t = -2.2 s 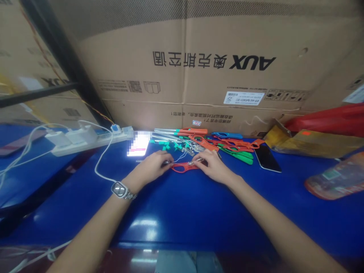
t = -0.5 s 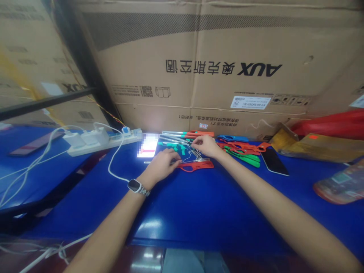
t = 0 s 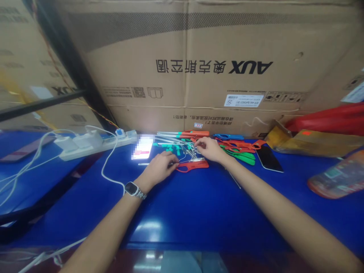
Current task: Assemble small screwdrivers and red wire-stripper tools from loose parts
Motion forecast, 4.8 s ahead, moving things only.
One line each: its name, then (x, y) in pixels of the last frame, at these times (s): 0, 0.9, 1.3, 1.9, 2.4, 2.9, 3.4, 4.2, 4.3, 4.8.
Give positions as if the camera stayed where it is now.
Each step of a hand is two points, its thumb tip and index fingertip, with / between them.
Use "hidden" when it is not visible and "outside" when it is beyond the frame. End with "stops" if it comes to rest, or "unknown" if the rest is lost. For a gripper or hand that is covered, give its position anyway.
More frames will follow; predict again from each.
black igniter with white wire: hidden hidden hidden hidden (188, 144) (188, 144) (187, 145) (185, 152) (186, 152) (200, 173)
left hand: (177, 163)/(178, 164) (178, 160)/(178, 162) (179, 160)/(179, 162) (179, 161)/(179, 164) (180, 162)/(179, 165) (180, 162)/(179, 165) (178, 153)/(179, 153) (187, 156)/(186, 156) (189, 158)/(188, 156) (174, 170)/(177, 162)
right hand: (198, 147)/(194, 148) (196, 142)/(196, 146) (199, 147)/(198, 146) (193, 146)/(190, 148) (188, 147)/(189, 146) (184, 148)/(186, 147) (186, 146)/(187, 147) (185, 157)/(184, 154) (186, 154)/(186, 155) (197, 172)/(194, 174)

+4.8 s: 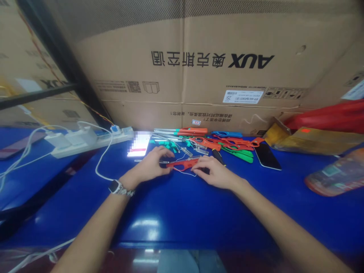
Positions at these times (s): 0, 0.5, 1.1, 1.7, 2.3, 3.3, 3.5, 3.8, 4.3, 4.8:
black igniter with white wire: (195, 174) (195, 174) (195, 174) (195, 174) (195, 174) (195, 174) (195, 174) (194, 167) (186, 163) (198, 144)
left hand: (171, 168)/(174, 160) (162, 164)/(170, 161) (163, 167)/(171, 163) (170, 163)/(173, 161) (169, 163)/(173, 160) (190, 158)/(192, 158) (187, 155)/(192, 155) (186, 165)/(185, 161) (182, 157)/(182, 159) (183, 144)/(186, 143)
right hand: (194, 170)/(191, 172) (193, 171)/(190, 174) (195, 159)/(195, 158) (194, 160)/(192, 159) (193, 159)/(190, 159) (196, 153)/(192, 152) (196, 152)/(194, 151) (195, 169)/(197, 167) (186, 168)/(187, 166) (197, 147)/(195, 148)

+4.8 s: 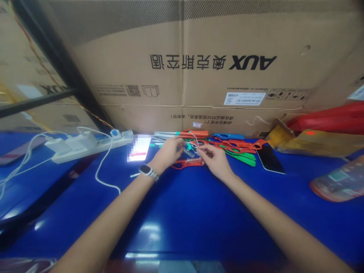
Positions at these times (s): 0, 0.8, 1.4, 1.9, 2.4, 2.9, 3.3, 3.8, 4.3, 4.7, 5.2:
red plastic handle shell: (188, 163) (188, 163) (188, 163) (188, 163) (188, 163) (188, 163) (182, 164) stops
black igniter with white wire: (198, 149) (198, 148) (192, 154) (192, 156) (193, 158) (185, 161) (185, 162) hidden hidden hidden hidden
small teal plastic trigger: (187, 146) (189, 145) (186, 152) (188, 153) (189, 158) (181, 161) (182, 162) (180, 162) (178, 164) stops
left hand: (183, 148)/(186, 147) (191, 149)/(190, 144) (190, 157)/(184, 148) (191, 158)/(180, 153) (189, 157)/(185, 151) (185, 158)/(179, 156) (183, 158)/(180, 160) (176, 162)/(181, 162) (169, 163)/(175, 163) (170, 159)/(174, 161) (172, 165)/(174, 166)
right hand: (197, 152)/(195, 152) (201, 152)/(200, 150) (195, 158)/(192, 155) (195, 159)/(192, 159) (195, 161)/(193, 162) (187, 164)/(186, 166) (186, 165)/(185, 166) (187, 166)/(184, 167) (189, 168)/(184, 167) stops

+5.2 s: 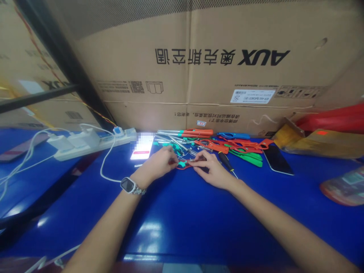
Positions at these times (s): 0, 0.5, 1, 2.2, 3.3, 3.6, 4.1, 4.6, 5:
red plastic handle shell: (187, 165) (187, 167) (188, 167) (183, 167) (196, 163) stops
left hand: (177, 164)/(178, 165) (180, 161)/(182, 163) (180, 164)/(183, 165) (176, 165)/(180, 167) (182, 168)/(192, 167) (181, 170)/(192, 169) (180, 168)/(187, 170) stops
right hand: (195, 168)/(188, 166) (195, 167)/(189, 166) (194, 168)/(190, 167) (188, 163)/(187, 163) (203, 163)/(197, 158) (200, 161)/(197, 160) (200, 162)/(196, 161) (199, 163)/(191, 158) (199, 160)/(197, 162)

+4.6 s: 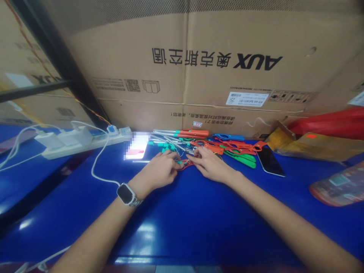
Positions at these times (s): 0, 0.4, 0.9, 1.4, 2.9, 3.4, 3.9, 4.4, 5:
left hand: (175, 169)/(183, 170) (175, 169)/(183, 171) (175, 169)/(183, 170) (175, 169)/(183, 170) (175, 169)/(182, 171) (175, 169)/(182, 170) (185, 170)/(183, 170) (179, 165)/(178, 171) (178, 164)/(177, 170)
right hand: (194, 163)/(186, 158) (194, 161)/(192, 162) (195, 161)/(190, 159) (194, 159)/(190, 159) (191, 162)/(189, 159) (193, 161)/(189, 160) (195, 162)/(188, 159) (190, 161)/(185, 157) (193, 163)/(188, 161)

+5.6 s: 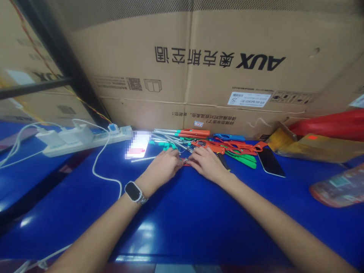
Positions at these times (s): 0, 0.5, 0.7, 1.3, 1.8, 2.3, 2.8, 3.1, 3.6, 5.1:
silver metal tube: (143, 159) (143, 159) (143, 159) (143, 159) (143, 159) (143, 159) (143, 159) (143, 159) (164, 160) (167, 158)
left hand: (181, 164)/(179, 170) (180, 164)/(179, 170) (181, 164)/(179, 170) (180, 164)/(178, 170) (179, 164)/(179, 167) (188, 167)/(193, 163) (188, 165)/(190, 165) (188, 167)/(191, 165) (162, 162)/(168, 157) (165, 159)/(172, 160)
right hand: (187, 162)/(189, 161) (192, 163)/(191, 162) (193, 162)/(191, 163) (194, 165)/(192, 166) (194, 172)/(189, 160) (198, 169)/(191, 154) (199, 169)/(194, 161) (198, 169)/(193, 164) (195, 160)/(192, 158) (180, 157)/(180, 159)

